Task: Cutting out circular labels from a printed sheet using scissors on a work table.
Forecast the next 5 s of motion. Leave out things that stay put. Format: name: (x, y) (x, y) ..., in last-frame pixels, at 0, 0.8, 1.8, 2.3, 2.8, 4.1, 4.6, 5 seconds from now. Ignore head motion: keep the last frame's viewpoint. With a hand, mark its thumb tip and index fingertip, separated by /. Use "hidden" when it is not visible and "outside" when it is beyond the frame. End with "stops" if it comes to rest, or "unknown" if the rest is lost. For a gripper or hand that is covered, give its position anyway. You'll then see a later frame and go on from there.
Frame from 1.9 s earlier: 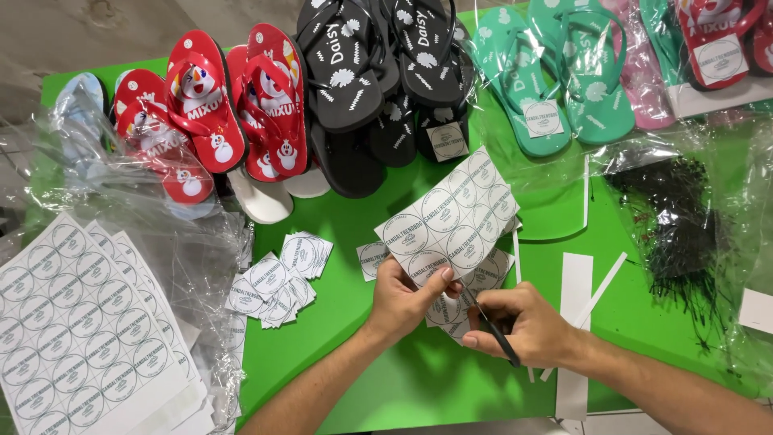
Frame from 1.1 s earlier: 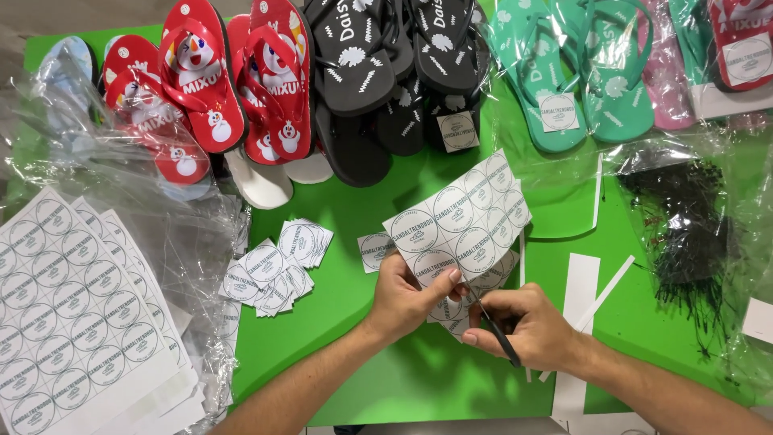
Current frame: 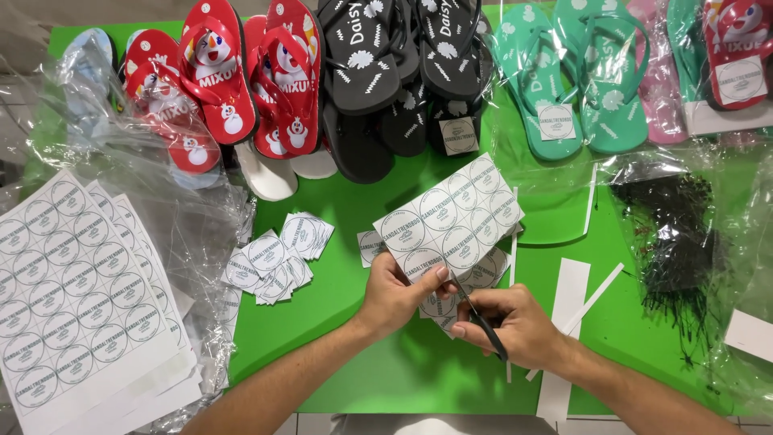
left hand: (448, 270)/(447, 275) (457, 271)/(454, 284) (458, 269)/(456, 276) (457, 269)/(454, 279) (456, 270)/(455, 275) (462, 274)/(462, 280) stops
right hand: (452, 333)/(461, 332) (462, 332)/(472, 333) (464, 331)/(474, 331) stops

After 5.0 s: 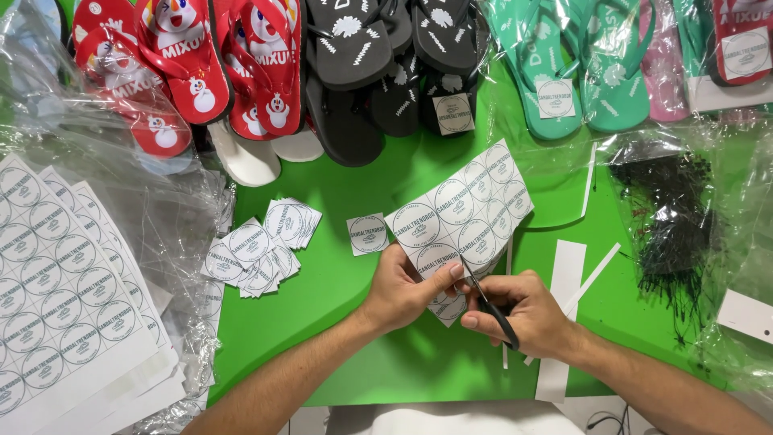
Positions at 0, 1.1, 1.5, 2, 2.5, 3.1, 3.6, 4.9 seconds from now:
printed sheet of circular labels: (463, 214) (466, 219) (470, 218) (470, 220) (471, 224) (473, 225) (471, 222) (466, 235)
left hand: (462, 267)/(461, 264) (466, 272)/(464, 270) (469, 276)/(469, 253) (469, 277)/(468, 256) (469, 280)/(468, 260) (470, 281)/(471, 254) (471, 282)/(471, 262) (446, 280)/(459, 248)

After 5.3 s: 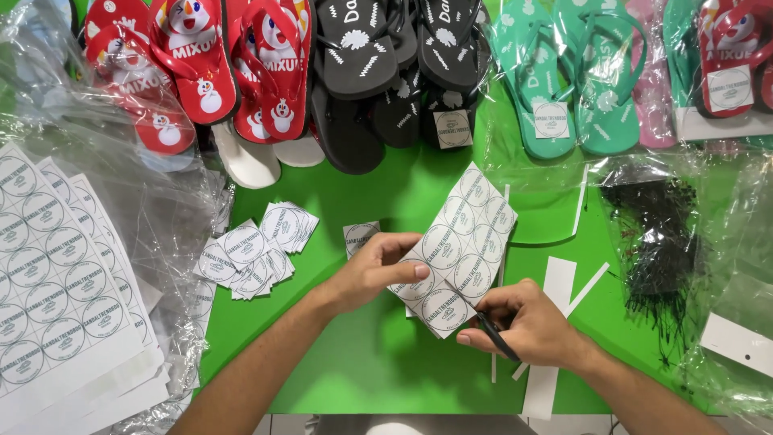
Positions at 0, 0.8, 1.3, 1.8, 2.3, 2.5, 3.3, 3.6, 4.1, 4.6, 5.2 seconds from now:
black-handled scissors: (483, 321) (501, 311) (487, 315) (483, 314) stops
printed sheet of circular labels: (459, 249) (426, 222) (401, 218) (404, 219) (406, 219) (406, 219) (412, 221) (413, 222) (416, 223) (416, 224) (417, 229)
left hand: (427, 271)/(446, 264) (429, 260)/(428, 243) (433, 257)/(433, 253) (437, 258)/(438, 255) (439, 260)/(437, 258) (438, 261)/(437, 258) (439, 260)/(439, 261) (440, 259)/(439, 260) (442, 262)/(442, 256) (445, 265)/(442, 262) (441, 261)/(442, 251)
right hand: (458, 340)/(471, 336) (475, 330)/(478, 318) (463, 336)/(469, 327) (459, 333)/(458, 324) (459, 334)/(459, 325) (458, 332)/(459, 327) (458, 334)/(465, 330) (458, 332)/(466, 330) (456, 332)/(468, 333) stops

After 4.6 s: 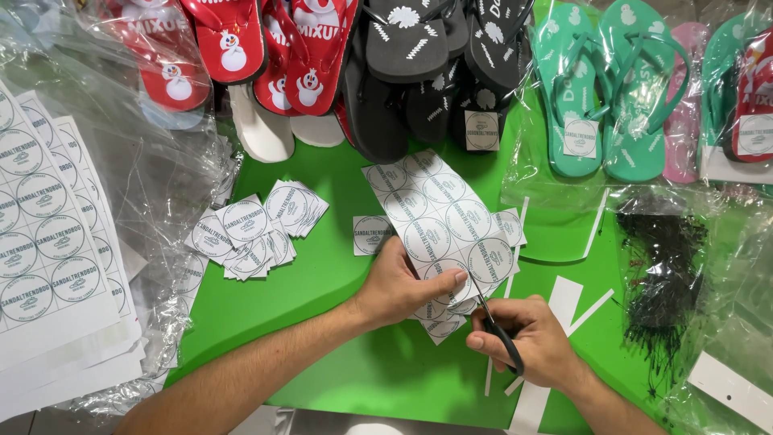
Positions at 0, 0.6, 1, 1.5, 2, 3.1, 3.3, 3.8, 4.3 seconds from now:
left hand: (465, 274)/(461, 270) (462, 269)/(462, 258) (464, 272)/(466, 263) (467, 275)/(466, 268) (467, 278)/(467, 260) (470, 284)/(470, 267) (470, 284)/(471, 265) (468, 283)/(464, 251) (446, 256)/(436, 217)
right hand: (467, 344)/(478, 346) (468, 345)/(479, 346) (467, 345)/(479, 348) (466, 345)/(479, 347) (466, 345)/(479, 348) (468, 343)/(477, 345) (468, 343)/(476, 343) (466, 342)/(479, 345) (459, 347)/(463, 341)

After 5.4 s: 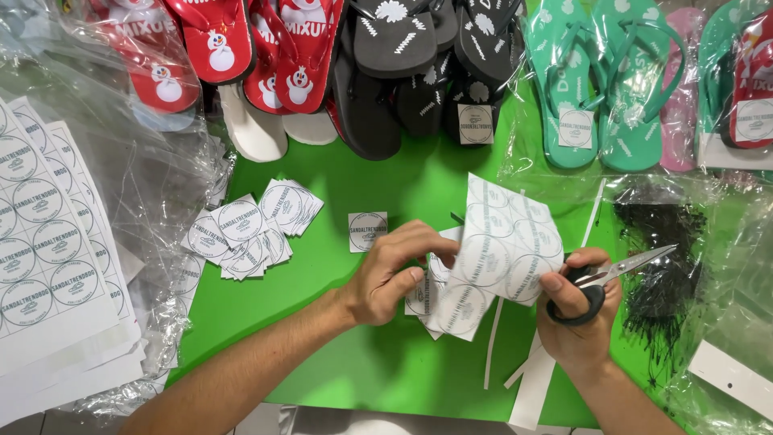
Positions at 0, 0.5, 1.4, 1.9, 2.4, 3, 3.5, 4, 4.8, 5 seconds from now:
black-handled scissors: (597, 278) (575, 279) (580, 280) (591, 281) (574, 288) (567, 281) (521, 296) (489, 318) stops
printed sheet of circular labels: (499, 248) (486, 249) (486, 253) (497, 250) (487, 240) (492, 239) (460, 232) (431, 207) (443, 216) (444, 215)
left hand: (424, 269)/(461, 253) (445, 275)/(446, 245) (443, 263)/(445, 254) (444, 250)/(456, 248) (429, 254)/(462, 252) (492, 348)/(499, 267) (450, 265)/(466, 251) (446, 252)/(449, 277) (455, 264)/(464, 270) (455, 263)/(462, 273)
right hand: (547, 280)/(569, 265) (530, 284)/(552, 269) (527, 277)/(553, 267) (538, 279)/(566, 269) (522, 283)/(546, 274) (522, 279)/(543, 266) (476, 302)/(491, 287) (468, 339)/(468, 327) (464, 333)/(464, 322) (463, 332)/(465, 322)

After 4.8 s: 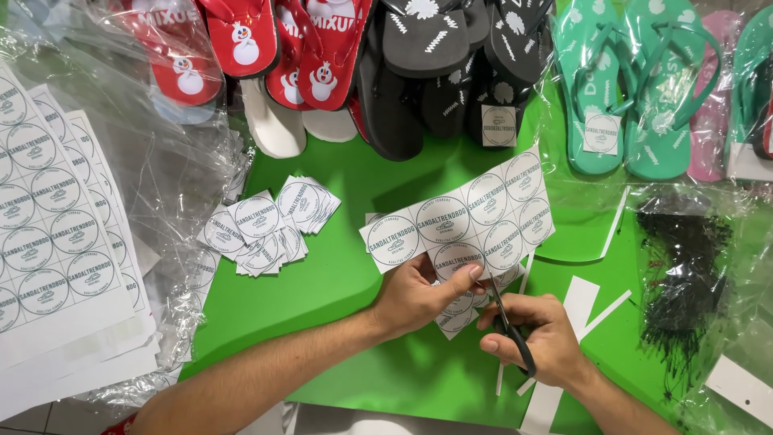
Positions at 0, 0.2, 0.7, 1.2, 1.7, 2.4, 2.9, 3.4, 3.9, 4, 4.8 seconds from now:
printed sheet of circular labels: (466, 221) (467, 221) (468, 219) (467, 220) (469, 222) (476, 230) (477, 234) (482, 237) (483, 241) (483, 243) (485, 247)
left hand: (478, 272)/(485, 277) (478, 271)/(483, 281) (479, 271)/(485, 281) (477, 272)/(481, 268) (479, 275)/(485, 267) (484, 280)/(495, 270) (487, 284)/(497, 272) (488, 287)/(497, 270) (491, 289)/(501, 270) (493, 294)/(502, 271) (496, 298)/(506, 282)

